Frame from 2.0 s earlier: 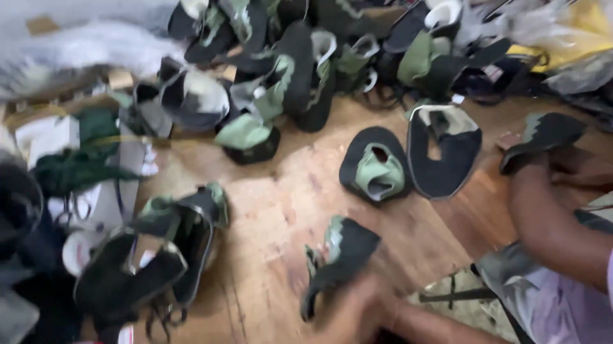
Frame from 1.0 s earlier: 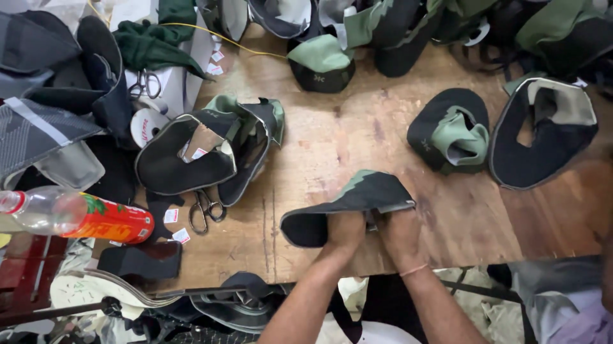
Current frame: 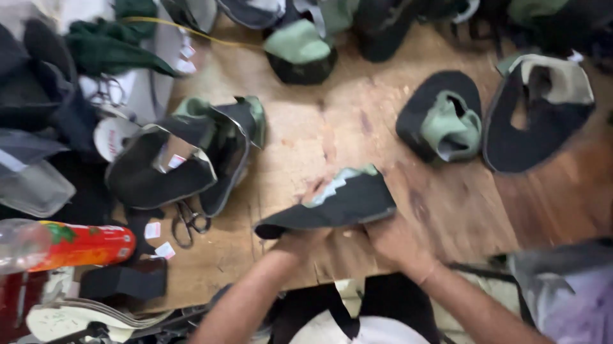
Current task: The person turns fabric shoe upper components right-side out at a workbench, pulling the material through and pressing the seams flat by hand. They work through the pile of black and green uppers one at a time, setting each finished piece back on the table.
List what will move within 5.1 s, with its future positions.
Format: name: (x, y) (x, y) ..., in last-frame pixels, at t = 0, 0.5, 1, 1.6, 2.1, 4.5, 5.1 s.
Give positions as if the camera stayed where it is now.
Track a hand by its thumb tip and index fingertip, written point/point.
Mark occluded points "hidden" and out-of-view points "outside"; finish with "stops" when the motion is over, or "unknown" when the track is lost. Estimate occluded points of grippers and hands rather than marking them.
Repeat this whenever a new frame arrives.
black and green shoe upper: (335, 205) (324, 211) (325, 196) (333, 187) (344, 193) (252, 37) (252, 37)
black and green shoe upper: (300, 54) (300, 54) (300, 54) (300, 54) hidden (324, 94) (407, 206)
left hand: (345, 202)/(347, 181) (340, 202)/(341, 190) (337, 202)/(338, 187) (336, 215)/(339, 194) (359, 255)/(348, 230) unknown
right hand: (353, 229)/(359, 212) (350, 233)/(353, 207) (361, 222)/(361, 215) (366, 230)/(360, 216) (360, 192)/(352, 181) (373, 112)/(377, 92) (443, 235)/(441, 220)

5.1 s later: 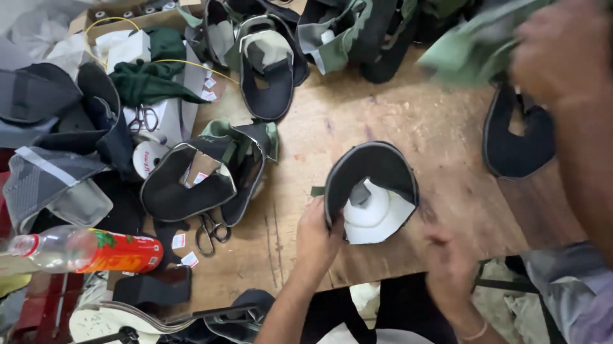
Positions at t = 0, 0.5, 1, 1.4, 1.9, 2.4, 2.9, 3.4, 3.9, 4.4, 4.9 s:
black and green shoe upper: (370, 191) (363, 191) (371, 200) (398, 278) (355, 191) (361, 191) (362, 197) (343, 204) (346, 203) (321, 174) (327, 188)
left hand: (341, 216)/(339, 196) (340, 228)/(336, 199) (338, 237)/(345, 203) (352, 294)/(375, 267) (335, 236)/(333, 195) (337, 226)/(343, 192) (332, 231)/(340, 198) (321, 241)/(305, 212) (419, 302)/(407, 286) (334, 194)/(332, 189) (336, 213)/(337, 207)
right hand: (427, 231)/(425, 217) (357, 203)/(371, 190) (372, 220)/(377, 208) (371, 227)/(375, 221) (353, 206)/(357, 197) (356, 203)/(363, 197) (365, 210)/(373, 207) (340, 236)/(346, 208) (343, 230)/(338, 204) (340, 234)/(340, 212) (341, 233)/(343, 213)

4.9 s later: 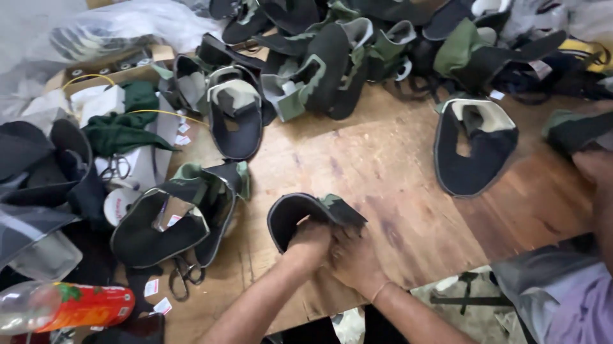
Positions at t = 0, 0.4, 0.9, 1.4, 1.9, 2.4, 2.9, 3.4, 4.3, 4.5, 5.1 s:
black and green shoe upper: (311, 215) (308, 205) (297, 205) (285, 204) (281, 199) (278, 211) (279, 206) (282, 203) (284, 209) (304, 230) (287, 199)
left hand: (321, 239)/(322, 234) (319, 233)/(319, 230) (313, 223)/(312, 224) (311, 216)/(303, 217) (294, 212)/(296, 214) (285, 228)/(286, 230) (298, 219)/(292, 222) (304, 225)/(301, 219) (289, 233)/(290, 239) (298, 288)/(300, 284) (305, 224)/(301, 216)
right hand: (326, 259)/(328, 240) (320, 260)/(325, 235) (313, 260)/(314, 233) (311, 257)/(311, 229) (306, 256)/(308, 227) (305, 257)/(307, 227) (304, 257)/(308, 226) (305, 257)/(308, 224) (305, 258)/(308, 228) (307, 258)/(306, 228) (312, 259)/(310, 236)

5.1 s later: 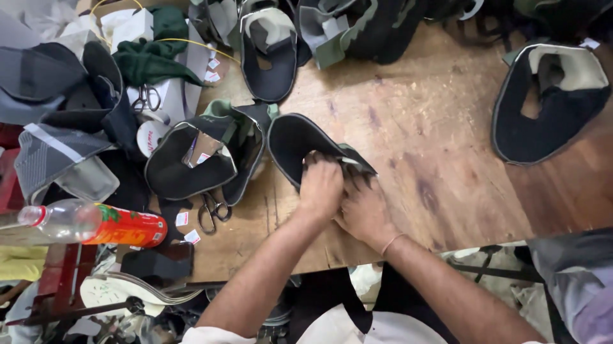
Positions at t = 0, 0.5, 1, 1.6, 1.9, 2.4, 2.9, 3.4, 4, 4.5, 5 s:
black and green shoe upper: (314, 149) (317, 150) (319, 164) (323, 156) (325, 158) (322, 158) (325, 164) (329, 169) (327, 161) (338, 188) (336, 173)
left hand: (331, 177)/(327, 168) (332, 176)/(331, 178) (340, 199)/(334, 185) (345, 196)/(346, 181) (355, 174)/(353, 174) (343, 206)/(336, 194) (344, 183)/(335, 186) (342, 181)/(343, 181) (343, 180)/(347, 176) (347, 197)/(347, 192) (341, 194)/(348, 189)
right hand: (335, 213)/(336, 190) (332, 215)/(335, 191) (329, 210)/(343, 185) (326, 213)/(342, 192) (329, 216)/(341, 188) (328, 216)/(341, 185) (328, 217)/(341, 187) (334, 214)/(341, 197) (331, 233)/(344, 198) (330, 229)/(344, 198) (353, 187)/(355, 180)

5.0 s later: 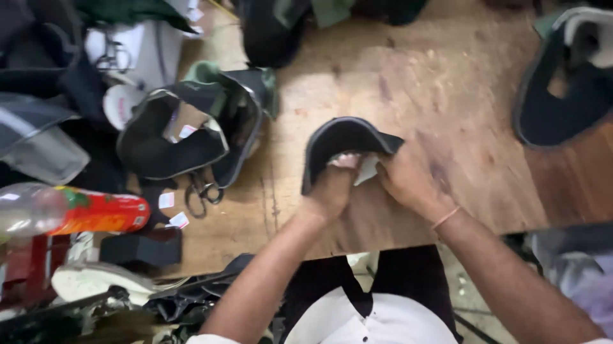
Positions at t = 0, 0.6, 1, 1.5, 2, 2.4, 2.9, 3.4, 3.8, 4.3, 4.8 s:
black and green shoe upper: (347, 148) (340, 123) (371, 169) (370, 161) (370, 162) (358, 184) (359, 177) (362, 154) (369, 148) (374, 148) (378, 138)
left hand: (352, 172)/(359, 166) (351, 191)/(348, 188) (364, 185)/(368, 160) (374, 176)/(371, 167) (382, 206)/(370, 164) (374, 215)/(369, 169) (373, 210)/(372, 162) (372, 198)/(356, 173) (379, 193)/(362, 155) (396, 171)/(374, 142) (374, 152)/(366, 131)
right hand: (369, 166)/(370, 157) (343, 138)/(355, 132) (409, 188)/(414, 182) (377, 169)/(400, 160) (391, 180)/(403, 177) (352, 218)/(356, 190) (360, 205)/(359, 161) (366, 210)/(367, 189) (384, 182)/(391, 168) (402, 150)/(406, 142) (397, 174)/(391, 161)

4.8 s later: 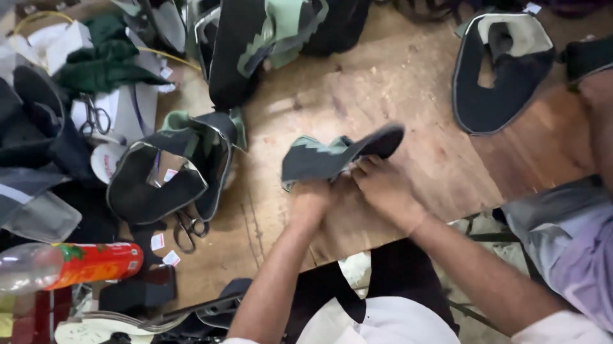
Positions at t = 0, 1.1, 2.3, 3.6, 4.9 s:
black and green shoe upper: (337, 158) (330, 152) (325, 153) (331, 134) (346, 148)
left hand: (337, 171)/(328, 154) (320, 156)/(320, 156) (326, 152)/(319, 157) (331, 167)/(330, 161) (294, 170)/(294, 143)
right hand: (357, 186)/(351, 176) (328, 168)/(329, 160) (334, 187)/(330, 175) (348, 145)/(342, 141) (322, 203)/(323, 173)

